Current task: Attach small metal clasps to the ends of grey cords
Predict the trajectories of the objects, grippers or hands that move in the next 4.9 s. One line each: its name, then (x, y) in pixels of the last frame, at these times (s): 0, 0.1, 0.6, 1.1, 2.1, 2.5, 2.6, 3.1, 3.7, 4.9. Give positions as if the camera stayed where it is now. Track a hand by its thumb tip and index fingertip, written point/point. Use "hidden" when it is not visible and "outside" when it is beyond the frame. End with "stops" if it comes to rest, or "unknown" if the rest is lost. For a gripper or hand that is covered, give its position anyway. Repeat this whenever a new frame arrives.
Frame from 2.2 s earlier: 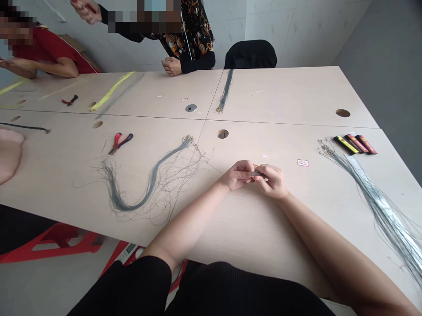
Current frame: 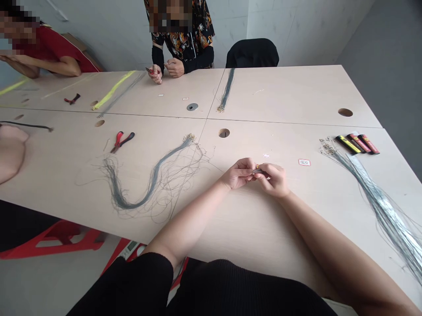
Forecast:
black thread snips: (262, 172) (262, 172) (265, 169) (274, 169) (278, 163) (284, 156) (279, 159) (274, 163) (273, 162) (270, 161)
grey cord with metal clasp: (253, 172) (253, 172) (255, 170) (256, 165) (255, 162) (254, 157) (254, 156) (256, 159) stops
left hand: (254, 171)/(249, 173) (253, 171)/(248, 173) (253, 170)/(247, 171) (257, 165)/(249, 168) (256, 162)/(251, 165) (255, 156)/(251, 161) (256, 157)/(252, 162) (257, 161)/(255, 164) (259, 163)/(256, 167) (260, 164)/(256, 168)
right hand: (255, 175)/(256, 177) (255, 175)/(256, 176) (258, 173)/(261, 172) (260, 166)/(260, 166) (264, 157)/(267, 162) (273, 150)/(273, 157) (268, 154)/(267, 156) (258, 161)/(256, 163) (258, 162)/(259, 164) (257, 164)/(262, 165)

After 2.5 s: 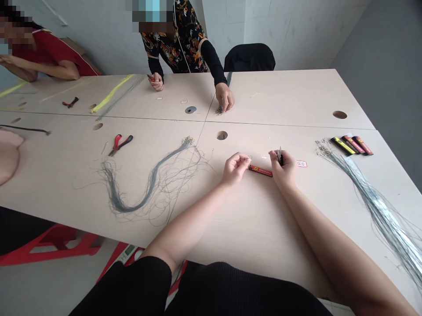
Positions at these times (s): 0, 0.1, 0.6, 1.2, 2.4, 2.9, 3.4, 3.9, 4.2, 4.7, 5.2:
black thread snips: (280, 158) (276, 160) (271, 165) (269, 164) (267, 163) (266, 162) (267, 162) (269, 161) (270, 162) stops
left hand: (252, 158)/(248, 163) (253, 159)/(249, 164) (254, 163)/(253, 166) (256, 165)/(253, 169) (257, 166)/(254, 170) (257, 165)/(254, 170) (257, 165)/(253, 170) (256, 164)/(253, 169) (255, 165)/(253, 171) (255, 165)/(254, 170) (254, 162)/(253, 164)
right hand: (270, 153)/(270, 159) (265, 156)/(264, 158) (255, 163)/(254, 165) (255, 164)/(256, 166) (254, 166)/(259, 167) (256, 165)/(261, 168) (257, 165)/(258, 166) (256, 164)/(256, 165) (257, 165)/(256, 165) (257, 165)/(255, 164) (257, 163)/(255, 162)

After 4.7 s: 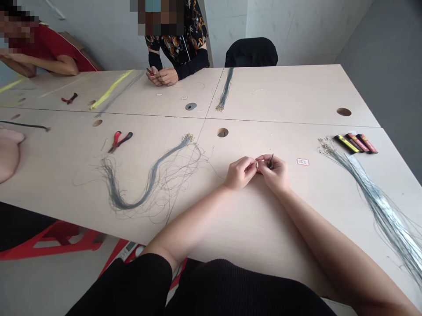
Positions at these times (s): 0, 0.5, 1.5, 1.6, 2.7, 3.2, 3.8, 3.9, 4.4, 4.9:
black thread snips: (271, 162) (271, 163) (268, 160) (268, 159) (267, 159) (269, 156) (280, 144) (282, 148) (281, 151) (288, 156)
left hand: (256, 163)/(255, 168) (256, 159)/(254, 162) (258, 162)/(255, 166) (258, 163)/(255, 167) (259, 164)/(253, 169) (256, 159)/(250, 165) (252, 156)/(248, 161) (252, 157)/(248, 162) (251, 158)/(248, 163) (253, 160)/(250, 165)
right hand: (258, 163)/(256, 162) (258, 161)/(257, 160) (255, 161)/(258, 163) (256, 160)/(258, 164) (257, 161)/(261, 167) (257, 160)/(260, 164) (279, 152)/(282, 142) (283, 154)/(287, 145) (278, 154)/(275, 149) (255, 160)/(256, 165)

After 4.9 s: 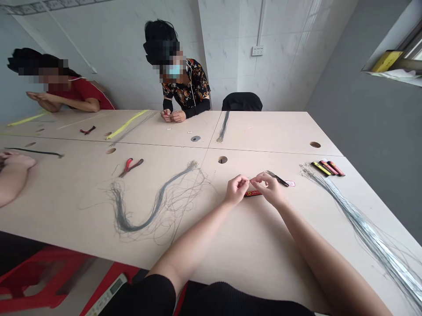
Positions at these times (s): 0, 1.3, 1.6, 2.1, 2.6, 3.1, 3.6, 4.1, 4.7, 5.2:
red lighter: (254, 193) (253, 192) (255, 184) (250, 186) (250, 186) (250, 185) (250, 185) (256, 181) stops
grey cord with metal clasp: (250, 180) (244, 178) (242, 176) (243, 176) (246, 177) stops
left hand: (250, 181)/(248, 186) (246, 176)/(241, 182) (243, 175)/(240, 181) (244, 176)/(242, 181) (245, 177)/(244, 181) stops
right hand: (252, 181)/(253, 185) (251, 192)/(250, 192) (253, 178)/(254, 186) (246, 178)/(247, 193) (246, 182)/(250, 193) (246, 181)/(250, 193) (245, 180)/(250, 193) (251, 176)/(252, 189) (248, 177)/(246, 181) (249, 176)/(246, 183)

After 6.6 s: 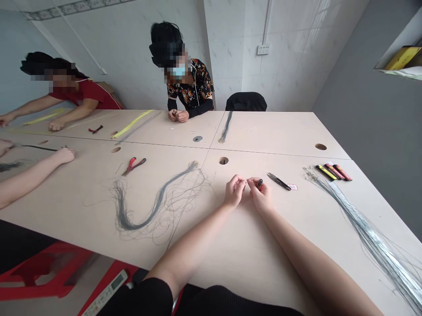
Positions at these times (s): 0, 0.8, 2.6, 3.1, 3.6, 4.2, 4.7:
red lighter: (258, 184) (312, 175) hidden (335, 174) (311, 181) (267, 192) (268, 192)
grey cord with metal clasp: (246, 180) (278, 183) (277, 212) (324, 186) hidden hidden hidden
left hand: (244, 180)/(244, 186) (257, 202)/(256, 203) (257, 204)/(255, 208) (257, 204)/(255, 207) (222, 203)/(227, 190) (166, 196)/(169, 194) (193, 188)/(196, 188)
right hand: (248, 179)/(247, 184) (301, 164)/(301, 169) unknown

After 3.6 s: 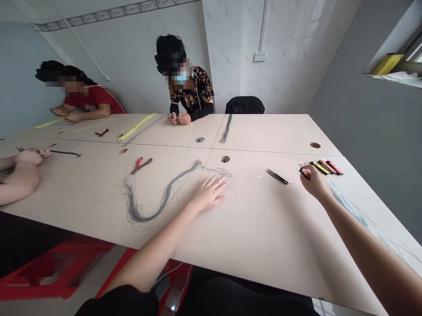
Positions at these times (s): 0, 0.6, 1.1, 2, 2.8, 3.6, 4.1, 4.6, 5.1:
red lighter: (305, 174) (265, 185) (266, 185) (266, 185) (266, 186) (265, 186) (264, 186) (269, 182) (267, 182)
grey cord with metal clasp: hidden hidden hidden hidden hidden (205, 174) (212, 176) (245, 181) (249, 179)
left hand: (225, 196)/(229, 185) (173, 191)/(175, 189) (198, 183)/(200, 183) (201, 181)/(201, 185) (201, 184)/(202, 187) (201, 177)/(205, 178) (209, 181)/(211, 184) (241, 181)/(244, 183) (247, 181)/(249, 182)
right hand: (298, 173)/(302, 172) (263, 186)/(259, 185) (264, 187)/(259, 188) (265, 189)/(259, 188) (265, 189)/(258, 189) (266, 190)/(259, 189) (266, 190)/(259, 190) (262, 183)/(260, 185) (261, 183)/(257, 184)

